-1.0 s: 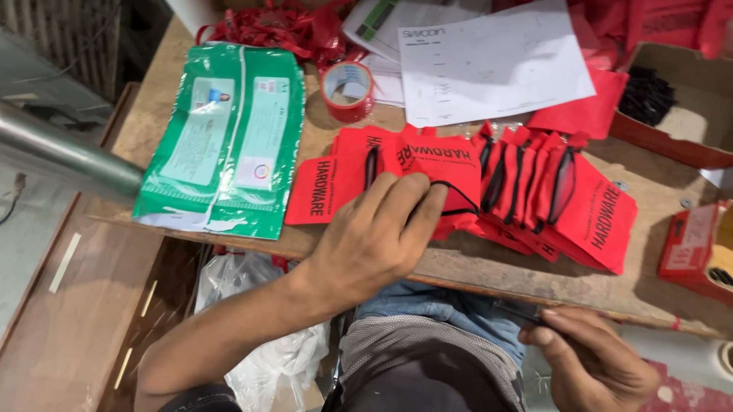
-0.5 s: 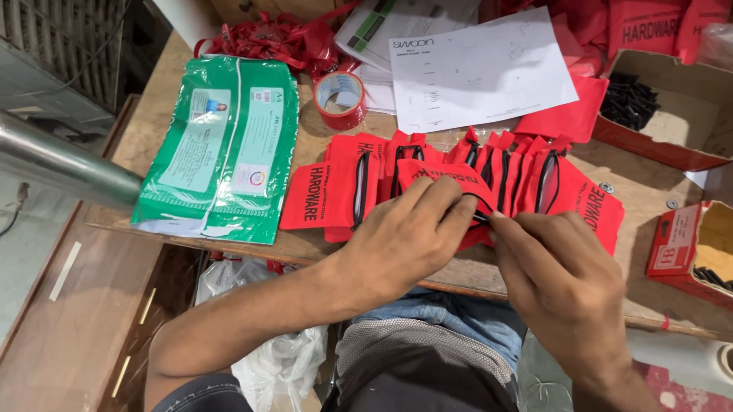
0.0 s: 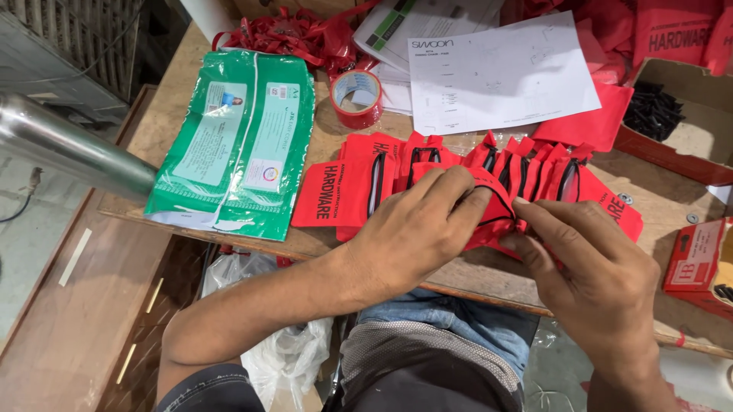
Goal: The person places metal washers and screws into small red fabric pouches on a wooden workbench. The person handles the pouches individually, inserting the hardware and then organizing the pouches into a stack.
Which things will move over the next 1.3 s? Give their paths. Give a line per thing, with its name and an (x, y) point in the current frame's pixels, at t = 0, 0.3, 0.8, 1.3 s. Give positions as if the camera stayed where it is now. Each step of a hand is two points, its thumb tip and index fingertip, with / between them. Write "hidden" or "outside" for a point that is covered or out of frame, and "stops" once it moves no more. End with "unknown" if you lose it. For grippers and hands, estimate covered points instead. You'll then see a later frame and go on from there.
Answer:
red fabric hardware pouch: (472, 204) (496, 210) outside hidden
left hand: (456, 217)/(477, 189) (472, 221)/(500, 187) (484, 245)/(471, 185) (488, 245)/(484, 210)
right hand: (518, 235)/(522, 199) (507, 244)/(518, 182) outside (604, 267)/(658, 240)

